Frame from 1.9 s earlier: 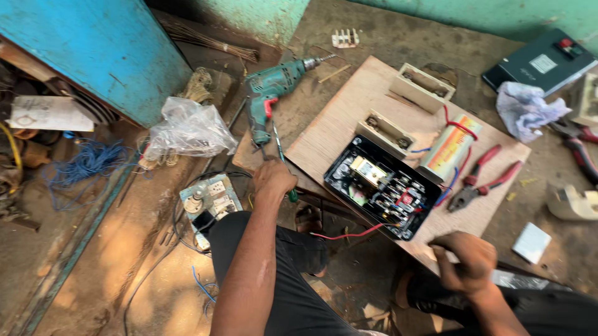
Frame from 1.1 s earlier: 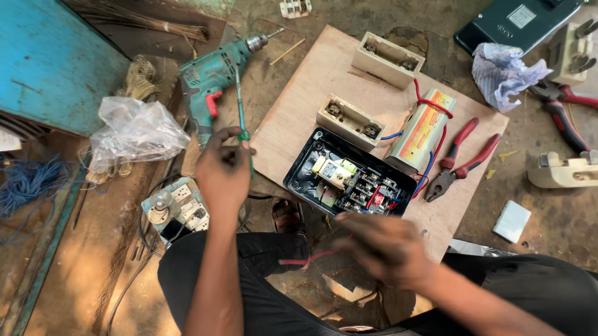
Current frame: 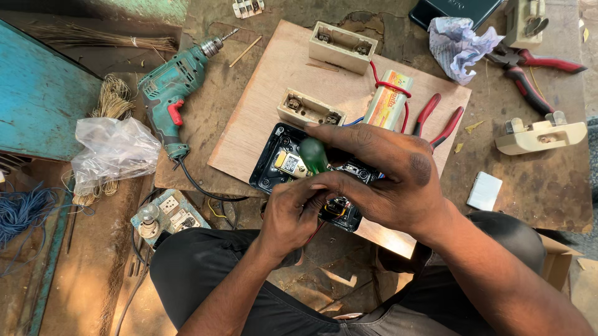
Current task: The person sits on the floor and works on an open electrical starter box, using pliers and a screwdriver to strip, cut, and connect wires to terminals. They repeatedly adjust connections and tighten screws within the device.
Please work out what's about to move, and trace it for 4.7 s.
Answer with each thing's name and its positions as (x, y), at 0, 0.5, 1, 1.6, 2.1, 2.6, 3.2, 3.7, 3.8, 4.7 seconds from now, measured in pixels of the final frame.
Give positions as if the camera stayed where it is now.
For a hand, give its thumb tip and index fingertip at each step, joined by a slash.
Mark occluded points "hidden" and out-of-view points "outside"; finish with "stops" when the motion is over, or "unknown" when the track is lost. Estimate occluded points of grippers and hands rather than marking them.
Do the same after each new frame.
green-handled screwdriver: (317, 162) (320, 159) (312, 164) (319, 161) (317, 164) (315, 175) (325, 173) (272, 153) (267, 155) (258, 169)
left hand: (327, 194)/(334, 184) (327, 201)/(337, 189) (329, 201)/(338, 191) (328, 196)/(330, 200) (328, 201)/(331, 202) (330, 198)/(326, 194) (339, 196)/(340, 185) (314, 187)/(312, 187) (312, 187)/(311, 186) (318, 184)/(312, 181)
right hand: (317, 184)/(318, 128) (302, 175)/(311, 136) (306, 180)/(300, 146) (303, 183)/(315, 140) (307, 178)/(307, 156) (310, 197)/(296, 176) (331, 168)/(308, 156) (267, 164)/(250, 126) (260, 165)/(244, 128) (213, 159)/(233, 145)

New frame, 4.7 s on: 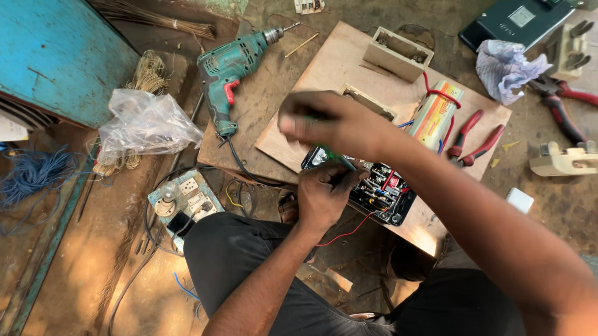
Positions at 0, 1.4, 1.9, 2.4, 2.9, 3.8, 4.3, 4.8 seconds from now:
green-handled screwdriver: (329, 146) (483, 124) (475, 118) (377, 233) (359, 244) (437, 258) (423, 264) (416, 225)
thin red wire: (348, 233) (348, 233) (348, 233) (348, 233) (340, 222) (377, 204) (374, 209) (388, 207)
left hand: (365, 174)/(358, 171) (375, 199)/(374, 192) (350, 177)/(346, 175) (262, 125)/(259, 124) (324, 228)/(326, 215) (348, 218)/(370, 189) (359, 219)/(368, 197) (374, 214)/(371, 207)
right hand: (293, 129)/(304, 121) (509, 86)/(493, 80) (463, 119)/(466, 107) (382, 244)/(355, 219) (349, 243)/(338, 216) (397, 268)/(387, 227) (394, 272)/(381, 222) (390, 224)/(391, 211)

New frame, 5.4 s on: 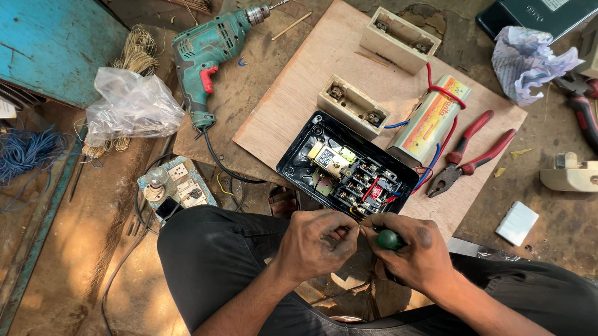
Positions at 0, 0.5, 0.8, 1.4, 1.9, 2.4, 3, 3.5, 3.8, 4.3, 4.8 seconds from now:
green-handled screwdriver: (388, 242) (393, 235) (393, 238) (390, 245) (381, 259) (387, 265) (403, 250) (429, 246) (417, 257) (423, 242) (412, 269)
thin red wire: (359, 225) (355, 229) (354, 227) (351, 229) (351, 234) (353, 231) (354, 224) (363, 233) (364, 233) (373, 244) (373, 238)
left hand: (359, 234)/(356, 229) (355, 236)/(355, 230) (353, 233)/(356, 230) (354, 238)/(357, 235) (353, 237)/(354, 236) (352, 231)/(350, 228) (336, 227)/(342, 200) (359, 229)/(356, 226) (361, 232)/(358, 228) (362, 237)/(363, 237) (364, 236)/(360, 231)
right hand: (366, 236)/(368, 222) (364, 238)/(364, 230) (364, 240)/(364, 235) (365, 244)/(364, 238) (365, 243)/(361, 237) (362, 256)/(362, 227) (376, 232)/(377, 226) (393, 223)/(395, 210) (385, 264)/(373, 228) (386, 238)/(389, 241) (384, 261)/(378, 227)

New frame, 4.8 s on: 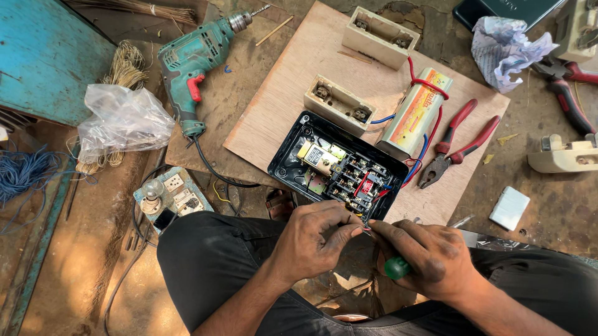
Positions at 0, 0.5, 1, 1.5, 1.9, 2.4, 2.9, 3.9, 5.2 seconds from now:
green-handled screwdriver: (409, 259) (399, 253) (413, 257) (409, 236) (410, 259) (415, 242) (407, 255) (396, 242) (500, 244)
left hand: (360, 230)/(356, 225) (365, 236)/(363, 230) (362, 234)/(359, 232) (363, 237)/(363, 232) (362, 233)/(358, 232) (359, 228)/(360, 224) (360, 230)/(362, 228) (360, 221)/(356, 217) (348, 236)/(348, 215)
right hand: (381, 254)/(374, 220) (380, 241)/(378, 232) (383, 262)/(375, 227) (380, 234)/(386, 234) (389, 261)/(378, 226) (381, 230)/(387, 225) (384, 256)/(379, 220) (366, 220)/(376, 217) (476, 242)/(488, 224)

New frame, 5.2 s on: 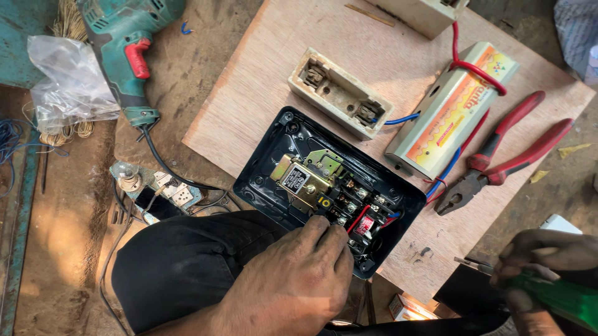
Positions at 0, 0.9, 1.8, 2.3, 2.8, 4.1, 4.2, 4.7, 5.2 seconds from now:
green-handled screwdriver: (533, 285) (525, 279) (493, 289) (470, 294) (426, 297) (333, 310) (340, 289) (359, 317) (362, 271)
thin red wire: hidden hidden (350, 245) (350, 235) (344, 226) hidden hidden hidden hidden
left hand: (333, 280)/(336, 248) (330, 269)/(338, 241) (330, 252)/(345, 232) (331, 241)/(335, 228) (331, 246)/(332, 224) (333, 234)/(336, 226) (335, 233)/(339, 223) (336, 230)/(331, 222) (339, 236)/(342, 226)
right hand: (500, 275)/(522, 256) (541, 290)/(552, 281) (489, 284)/(510, 268) (460, 300)/(485, 277) (399, 290)/(486, 307) (333, 326)/(333, 277) (338, 300)/(325, 252) (315, 295)/(335, 221) (341, 293)/(376, 245)

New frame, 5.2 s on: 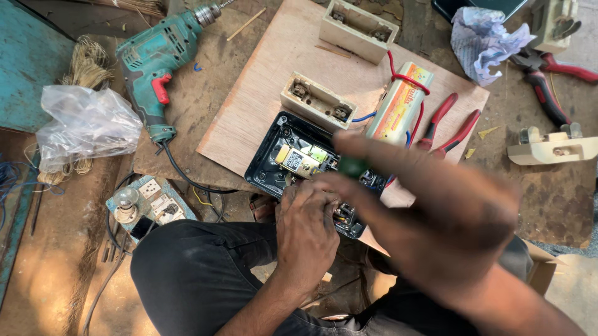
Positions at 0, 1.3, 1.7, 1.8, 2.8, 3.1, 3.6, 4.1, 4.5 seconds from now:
green-handled screwdriver: (350, 169) (338, 181) (480, 178) (438, 157) (374, 212) (372, 211) (418, 179) (369, 213) (373, 206)
short yellow wire: hidden hidden (340, 219) (340, 219) (336, 207) (336, 209) (341, 217) (341, 209) (341, 206)
left hand: (330, 214)/(331, 207) (332, 201)/(336, 195) (326, 207)/(321, 199) (325, 208)/(321, 202) (338, 227)/(338, 220) (339, 228)/(337, 221) (330, 214)/(330, 208) (337, 219)/(335, 216) (333, 221)/(334, 212)
right hand: (339, 190)/(357, 148) (325, 178)/(340, 147) (485, 159)/(486, 120) (443, 161)/(441, 128) (346, 215)/(349, 205) (348, 212)/(349, 201) (405, 185)/(407, 146) (343, 213)/(356, 203) (347, 209)/(353, 204)

